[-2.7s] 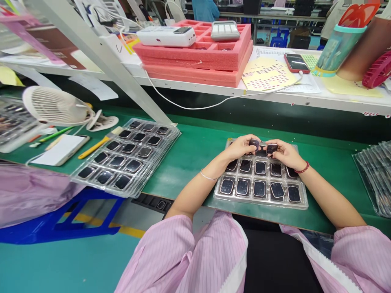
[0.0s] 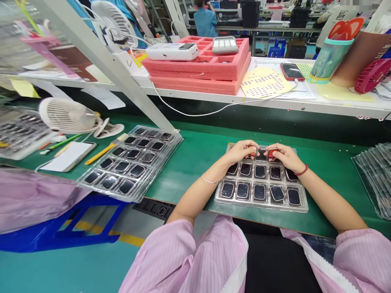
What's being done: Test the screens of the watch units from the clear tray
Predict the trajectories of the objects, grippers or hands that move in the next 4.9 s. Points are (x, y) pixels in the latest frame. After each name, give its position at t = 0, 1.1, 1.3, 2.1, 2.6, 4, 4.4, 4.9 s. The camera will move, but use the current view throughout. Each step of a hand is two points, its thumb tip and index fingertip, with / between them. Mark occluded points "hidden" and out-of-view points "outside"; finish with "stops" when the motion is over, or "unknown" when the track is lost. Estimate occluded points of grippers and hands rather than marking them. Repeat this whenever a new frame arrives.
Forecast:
square black smartwatch unit: (253, 151) (254, 148) (254, 149) (254, 149) (254, 148) (253, 146) (259, 147) (260, 142)
square black smartwatch unit: (272, 153) (271, 153) (272, 153) (274, 153) (273, 152) (271, 150) (274, 149) (275, 144)
left hand: (259, 149)/(258, 149) (257, 154)/(260, 146) (258, 152)/(260, 147) (256, 156)/(260, 146) (255, 155)/(260, 144) (254, 155)/(257, 142) (262, 135)/(265, 138) (265, 153)/(264, 138)
right hand: (270, 154)/(265, 151) (269, 159)/(265, 151) (269, 156)/(266, 152) (269, 157)/(268, 154) (269, 159)/(266, 151) (269, 158)/(266, 145) (276, 145)/(270, 140) (273, 151)/(273, 139)

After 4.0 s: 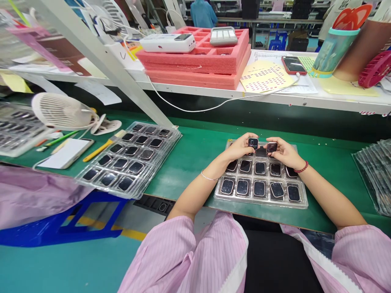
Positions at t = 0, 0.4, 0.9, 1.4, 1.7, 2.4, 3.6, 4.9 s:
square black smartwatch unit: (253, 142) (259, 143) (261, 138) (262, 143) (262, 144) (262, 144) (262, 145) (343, 276)
square black smartwatch unit: (272, 146) (275, 146) (276, 140) (275, 145) stops
left hand: (255, 152)/(257, 138) (263, 131)/(266, 134) (265, 149)/(264, 135) (261, 149)/(267, 139) (260, 149)/(268, 139) (259, 150)/(268, 141) (263, 147)/(268, 140) outside/(385, 285)
right hand: (270, 155)/(267, 141) (277, 141)/(271, 136) (274, 148)/(274, 135) (271, 151)/(270, 142) (272, 151)/(270, 142) (274, 152)/(270, 142) (272, 149)/(269, 144) (274, 144)/(268, 139)

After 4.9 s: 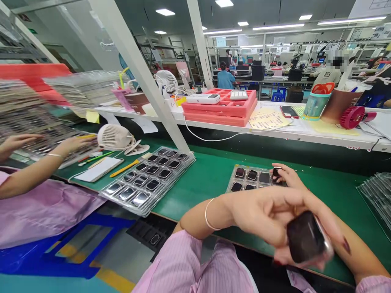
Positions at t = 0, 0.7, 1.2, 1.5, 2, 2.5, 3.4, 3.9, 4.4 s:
square black smartwatch unit: (307, 238) (274, 169) (268, 166) (267, 165) (269, 169) (268, 168) (269, 169) (269, 167) (270, 166)
square black smartwatch unit: (276, 173) (346, 263) (284, 166) (283, 164) (280, 170) stops
left hand: (288, 258)/(332, 241) (272, 177)/(279, 164) (272, 171)/(272, 163) (267, 172)/(271, 162) (268, 172)/(273, 165) (267, 174)/(272, 166) (270, 171)/(273, 168) unknown

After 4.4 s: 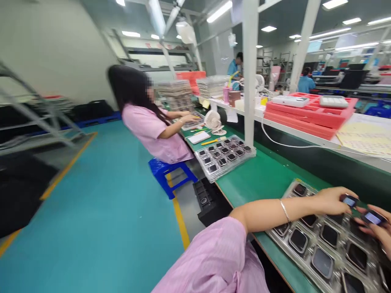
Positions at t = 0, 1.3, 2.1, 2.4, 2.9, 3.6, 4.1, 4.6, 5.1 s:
square black smartwatch unit: (349, 201) (352, 204) (356, 200) (353, 203) (348, 204) (348, 206) (345, 199) (345, 209) (336, 211)
square black smartwatch unit: (373, 218) (367, 211) (368, 210) (364, 211) (362, 212) (363, 213) (365, 213) (361, 221) (359, 225)
left hand: (353, 212)/(358, 199) (354, 205)/(357, 195) (363, 200)/(363, 194) (362, 208)/(359, 200) (355, 210)/(354, 202) (354, 210)/(354, 204) (346, 208)/(352, 198) (348, 207)/(350, 210) (325, 196)/(325, 199)
right hand: (365, 216)/(365, 203) (369, 212)/(363, 199) (371, 213)/(365, 200) (366, 214)/(361, 202) (364, 216)/(358, 204) (362, 217)/(358, 205) (364, 219)/(360, 202) (364, 218)/(362, 219) (386, 228)/(379, 229)

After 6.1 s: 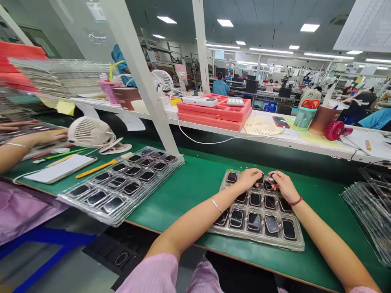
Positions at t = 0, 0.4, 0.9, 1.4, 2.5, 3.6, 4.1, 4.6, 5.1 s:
square black smartwatch unit: (259, 180) (257, 178) (263, 181) (255, 198) (252, 203) stops
square black smartwatch unit: (269, 182) (271, 180) (274, 185) (269, 197) (273, 202) stops
left hand: (262, 177)/(263, 176) (256, 181)/(263, 173) (266, 181)/(266, 174) (254, 207)/(259, 192) (255, 207)/(259, 202) (256, 203)/(258, 199) (253, 207)/(256, 197) (258, 212)/(256, 191) (256, 203)/(258, 196)
right hand: (271, 176)/(268, 175) (269, 182)/(267, 174) (276, 188)/(270, 181) (270, 200)/(263, 189) (269, 203)/(265, 200) (270, 201)/(265, 199) (269, 207)/(265, 201) (269, 210)/(263, 194) (270, 201)/(264, 194)

